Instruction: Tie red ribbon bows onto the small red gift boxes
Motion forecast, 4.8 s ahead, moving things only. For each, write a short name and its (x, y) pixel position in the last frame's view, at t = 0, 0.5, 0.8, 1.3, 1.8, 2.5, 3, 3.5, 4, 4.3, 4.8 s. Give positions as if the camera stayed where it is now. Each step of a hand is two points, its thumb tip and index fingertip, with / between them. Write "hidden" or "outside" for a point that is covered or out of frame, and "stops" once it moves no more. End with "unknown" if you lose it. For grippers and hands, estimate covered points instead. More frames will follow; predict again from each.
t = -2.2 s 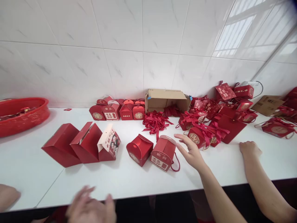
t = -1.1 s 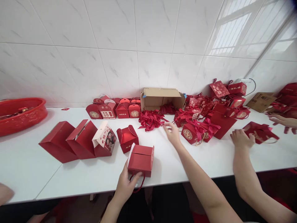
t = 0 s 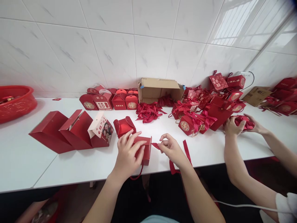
red gift box with rope handle: (143, 151) (144, 150) (144, 150) (143, 152) (142, 153) (142, 153) (143, 152) (140, 154) (139, 152) (136, 155) (136, 156)
red satin ribbon: (173, 161) (173, 162) (173, 160) (171, 162) (169, 165) (170, 166) (169, 166) (142, 140) (170, 172) (148, 166) (151, 166)
left hand: (141, 147)/(146, 144) (142, 146)/(147, 143) (143, 146)/(147, 142) (142, 145)/(144, 144) (145, 146)/(149, 145) (145, 147)/(149, 141) (145, 144)/(149, 143) (132, 138)/(133, 137) (126, 151)/(124, 147) (124, 150)/(122, 148) (125, 151)/(122, 149)
right hand: (158, 145)/(161, 142) (158, 144)/(160, 142) (157, 144)/(158, 142) (152, 144)/(152, 141) (151, 143)/(152, 142) (154, 143)/(154, 140) (152, 143)/(152, 140) (144, 139)/(143, 140) (169, 136)/(164, 130) (138, 143)/(131, 143) (139, 147)/(133, 150)

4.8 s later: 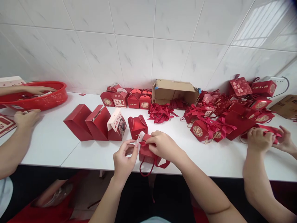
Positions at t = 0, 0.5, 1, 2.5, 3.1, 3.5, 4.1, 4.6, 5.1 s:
red gift box with rope handle: (148, 152) (150, 150) (150, 152) (153, 150) (155, 151) stops
red satin ribbon: (161, 164) (164, 161) (161, 160) (154, 142) (156, 141) (156, 142) (156, 143) stops
left hand: (138, 145)/(135, 143) (139, 148)/(137, 143) (135, 143)/(135, 148) (145, 137)/(142, 144) (149, 139)/(139, 145) (152, 141)/(145, 148) (148, 143)/(141, 150) (142, 144)/(134, 152) (139, 145)/(134, 147)
right hand: (151, 144)/(145, 146) (152, 140)/(147, 143) (150, 140)/(142, 141) (166, 139)/(167, 148) (165, 138)/(171, 147) (163, 139)/(166, 148) (166, 140)/(168, 148) (170, 142)/(177, 150) (171, 141)/(172, 144)

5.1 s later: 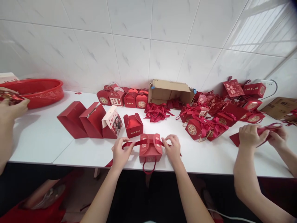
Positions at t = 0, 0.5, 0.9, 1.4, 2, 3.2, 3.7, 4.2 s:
red satin ribbon: (149, 142) (147, 141) (148, 140) (143, 139) (152, 137) (154, 131) (152, 120) (153, 117)
left hand: (133, 142)/(129, 144) (136, 154)/(139, 151) (118, 143)/(119, 144) (114, 137)/(112, 139) (139, 113)/(137, 113) (141, 106)/(142, 112) (153, 120)/(152, 113) (150, 118)/(151, 110)
right hand: (165, 138)/(167, 142) (167, 145)/(162, 149) (173, 139)/(172, 140) (183, 137)/(183, 139) (171, 116)/(173, 119) (170, 106)/(169, 106) (159, 120)/(155, 120) (163, 122)/(154, 120)

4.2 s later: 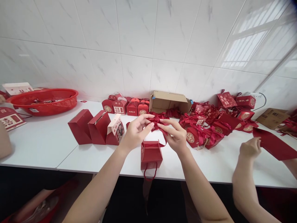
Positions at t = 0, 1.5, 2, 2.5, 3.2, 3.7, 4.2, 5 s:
red satin ribbon: (155, 124) (151, 148) (151, 148) (150, 149) (156, 143) (154, 145) stops
left hand: (153, 124)/(154, 118) (147, 149)/(148, 145) (147, 150)/(142, 141) (147, 151)/(137, 153) (153, 143)/(155, 141) (151, 144)/(151, 141) (144, 145)/(139, 152) (151, 144)/(150, 143)
right hand: (164, 128)/(157, 126) (155, 155)/(154, 143) (159, 150)/(157, 142) (161, 146)/(168, 154) (167, 145)/(166, 147) (156, 146)/(152, 146) (156, 145)/(153, 148) (152, 146)/(152, 153)

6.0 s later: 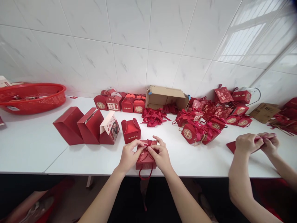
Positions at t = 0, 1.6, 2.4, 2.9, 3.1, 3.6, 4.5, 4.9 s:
red satin ribbon: (147, 147) (147, 157) (146, 156) (145, 156) (145, 155) stops
left hand: (143, 146)/(144, 148) (144, 149)/(148, 152) (142, 146)/(145, 147) (145, 147)/(148, 150) (144, 146)/(149, 140) (144, 147)/(148, 130) (142, 148)/(145, 145) (142, 149)/(146, 149)

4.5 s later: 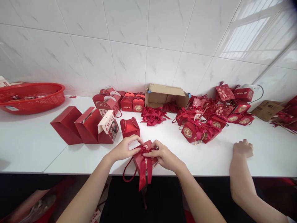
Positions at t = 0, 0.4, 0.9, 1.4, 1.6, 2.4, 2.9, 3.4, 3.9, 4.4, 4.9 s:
red gift box with rope handle: (145, 158) (145, 158) (145, 158) (146, 158) (147, 158) (147, 160) (146, 160) (146, 161) (146, 160) (156, 152) (179, 126)
red satin ribbon: (145, 154) (145, 153) (145, 154) (146, 152) (148, 151) (149, 151) (150, 152) (150, 154) (150, 152) (158, 147) (183, 119)
left hand: (140, 147)/(143, 145) (140, 148)/(144, 149) (144, 147)/(141, 152) (149, 149)/(146, 152) (149, 149)/(146, 152) (147, 149)/(146, 149) (148, 149)/(145, 149) (147, 152)/(144, 151) (149, 150)/(146, 150) (142, 149)/(145, 142) (146, 162)/(144, 153)
right hand: (153, 154)/(142, 157) (153, 154)/(142, 156) (154, 153)/(143, 156) (153, 148)/(154, 147) (155, 146)/(156, 146) (155, 145)/(158, 149) (156, 147)/(158, 150) (156, 148)/(159, 151) (159, 147)/(161, 149) (159, 166)/(166, 162) (162, 158)/(170, 149)

